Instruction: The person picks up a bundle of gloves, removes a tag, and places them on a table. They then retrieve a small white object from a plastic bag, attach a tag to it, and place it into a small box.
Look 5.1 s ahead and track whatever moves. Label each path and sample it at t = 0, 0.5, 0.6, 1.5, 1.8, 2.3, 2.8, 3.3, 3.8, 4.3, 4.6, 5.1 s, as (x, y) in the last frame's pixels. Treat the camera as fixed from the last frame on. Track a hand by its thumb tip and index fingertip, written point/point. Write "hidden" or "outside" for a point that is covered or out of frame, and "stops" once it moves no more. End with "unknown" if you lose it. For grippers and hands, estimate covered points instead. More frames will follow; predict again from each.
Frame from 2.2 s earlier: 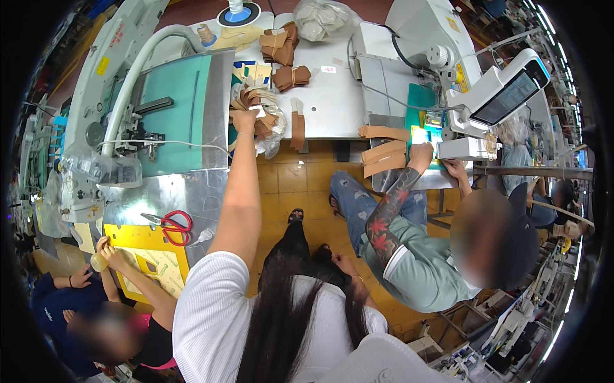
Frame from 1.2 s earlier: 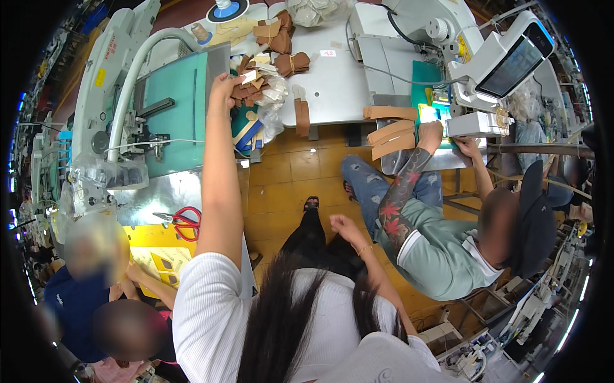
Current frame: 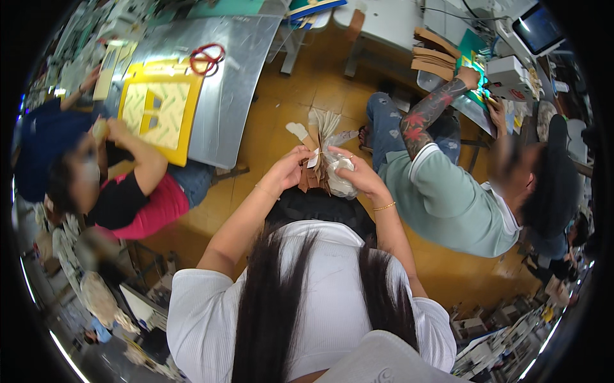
bundle of brown and white strips: (315, 155) (261, 221) (248, 241) (182, 292) (158, 274) (122, 272) (94, 240) (75, 219) (56, 202) (50, 194) (53, 193) (50, 184)
clear plastic bag: (342, 178) (295, 225) (276, 242) (179, 278) (157, 272) (116, 268) (91, 230) (84, 218) (63, 208) (54, 191) (56, 189) (52, 183)
white paper tag: (314, 159) hidden hidden hidden hidden hidden hidden hidden (57, 207) (50, 196) (53, 193) (50, 185)
left hand: (311, 151)/(311, 150) (262, 220)/(262, 212) (248, 244)/(247, 229) (178, 292)/(179, 281) (160, 277)/(158, 270) (122, 274)/(120, 266) (95, 244)/(94, 238) (75, 223)/(74, 221) (58, 207)/(55, 203) (48, 196)/(49, 194) (51, 194)/(53, 193) (49, 186)/(53, 188)
right hand: (338, 172)/(329, 151) (288, 234)/(267, 217) (266, 251)/(247, 239) (172, 287)/(170, 285) (149, 279)/(150, 281) (107, 270)/(112, 270) (86, 229)/(87, 227) (78, 223)/(81, 223) (56, 206)/(60, 204) (50, 193)/(53, 193) (52, 190)/(55, 191) (48, 183)/(50, 184)

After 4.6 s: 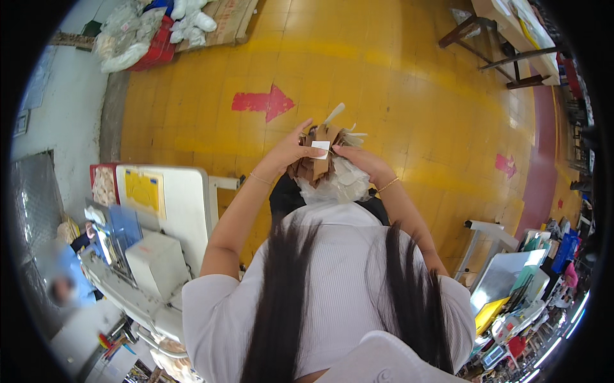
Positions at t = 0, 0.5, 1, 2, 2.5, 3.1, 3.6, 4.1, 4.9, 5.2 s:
bundle of brown and white strips: (321, 151) (337, 14) outside hidden hidden hidden hidden hidden hidden hidden
clear plastic bag: (336, 184) (343, 32) outside hidden hidden hidden hidden hidden hidden hidden
white paper tag: (320, 149) (331, 16) outside hidden hidden hidden hidden hidden hidden hidden
left hand: (323, 153)/(312, 120) (331, 9)/(311, 17) outside unknown
right hand: (335, 145)/(327, 153) (344, 8)/(337, 20) outside unknown

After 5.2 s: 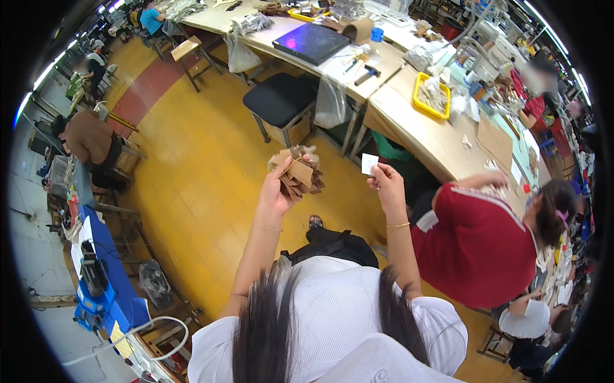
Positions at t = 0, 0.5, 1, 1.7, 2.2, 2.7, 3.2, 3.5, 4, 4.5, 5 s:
bundle of brown and white strips: (297, 172) (276, 73) (289, 39) (303, 30) (299, 36) (307, 33) (303, 30) (305, 30) (309, 32) (312, 35) (314, 36)
white paper tag: (369, 164) (330, 83) (351, 74) (353, 63) (354, 55) stops
rubber band: (302, 164) (279, 68) (293, 36) (305, 26) (306, 36) hidden hidden hidden hidden hidden hidden
small bunch of brown strips with white tips: hidden hidden hidden hidden hidden hidden hidden hidden (309, 29) (312, 32) (324, 25)
left hand: (288, 157)/(301, 153) (268, 63)/(279, 63) (285, 31)/(293, 34) (303, 24)/(305, 29) (292, 30)/(301, 34) (304, 26)/(308, 31) (301, 25)/(308, 31) (304, 23)/(310, 30) (314, 27)/(315, 31) (316, 33)/(317, 36) (318, 32)/(322, 37)
right hand: (375, 167)/(373, 166) (334, 84)/(332, 86) (354, 70)/(354, 71) (309, 25)/(309, 24) (313, 37)/(315, 39) (336, 33)/(335, 31) (311, 28)/(311, 26) (315, 26)/(314, 28) (317, 28)/(318, 32) (317, 31)/(319, 35) (323, 19)/(322, 23)

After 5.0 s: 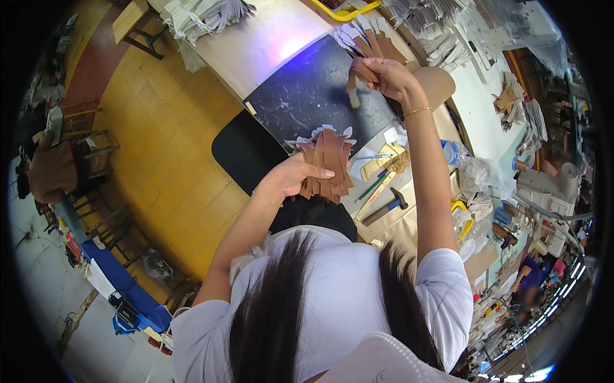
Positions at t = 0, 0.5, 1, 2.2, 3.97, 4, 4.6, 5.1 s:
bundle of brown and white strips: (325, 165) (318, 152) (319, 141) (317, 135) (321, 150) (322, 148) (326, 137) (365, 13)
small bunch of brown strips with white tips: (361, 75) (313, 114) (328, 139) hidden hidden hidden hidden hidden
left hand: (334, 175)/(343, 154) (330, 150)/(333, 134) (322, 148)/(336, 129) (326, 144)/(331, 122) (315, 145)/(339, 125) (316, 140)/(339, 125) (313, 121)/(337, 120) (328, 133)/(346, 137)
right hand: (364, 58)/(358, 64) (330, 115)/(326, 118) (341, 149)/(340, 150) (342, 148)/(351, 152) (324, 166)/(333, 164) (324, 169)/(336, 167) (327, 149)/(330, 146) (365, 16)/(367, 17)

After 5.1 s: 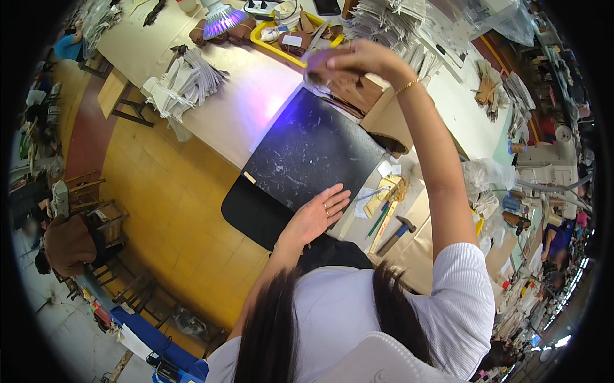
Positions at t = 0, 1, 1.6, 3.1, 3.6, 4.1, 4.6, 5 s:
bundle of brown and white strips: (328, 71) (360, 77) (355, 82) stops
clear plastic bag: hidden hidden hidden (227, 294) (238, 310) (261, 307) (261, 309) (276, 307)
tagged bundle of cream pieces: hidden hidden hidden (232, 294) (234, 307) (255, 301) (257, 307) (265, 307)
left hand: (324, 190)/(342, 186) (320, 192)/(330, 187) (311, 193)/(321, 187) (207, 296)/(216, 290) (213, 303)/(228, 297) (243, 310)/(240, 303) (284, 313)/(275, 301) (276, 309)/(279, 300)
right hand: (329, 66)/(332, 63) (367, 87)/(369, 71) (335, 69)/(341, 56) (232, 257)/(233, 245) (238, 305)/(229, 303) (268, 302)/(251, 295) (266, 302)/(248, 295) (280, 293)/(266, 287)

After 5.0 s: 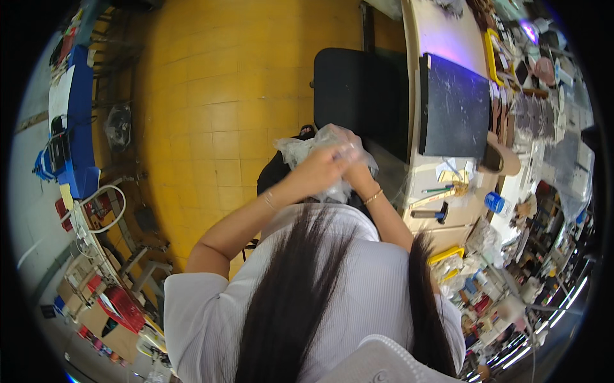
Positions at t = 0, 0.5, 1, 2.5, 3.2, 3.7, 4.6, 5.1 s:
clear plastic bag: (321, 161) (312, 160) (316, 154) (360, 182) (404, 159) (449, 161) (464, 127) (453, 147)
tagged bundle of cream pieces: (319, 146) (321, 158) (316, 159) (360, 165) (411, 141) (462, 145) (493, 164) (497, 204)
left hand: (351, 158)/(349, 154) (310, 134)/(295, 125) (288, 150)/(287, 139) (363, 139)/(362, 136) (403, 141)/(407, 122) (454, 147)/(468, 124) (469, 93)/(473, 79) (441, 134)/(455, 131)
right hand: (328, 154)/(326, 133) (319, 161)/(322, 146) (329, 154)/(329, 152) (362, 170)/(368, 147) (409, 153)/(411, 133) (460, 148)/(459, 138) (494, 160)/(493, 157) (499, 201)/(496, 199)

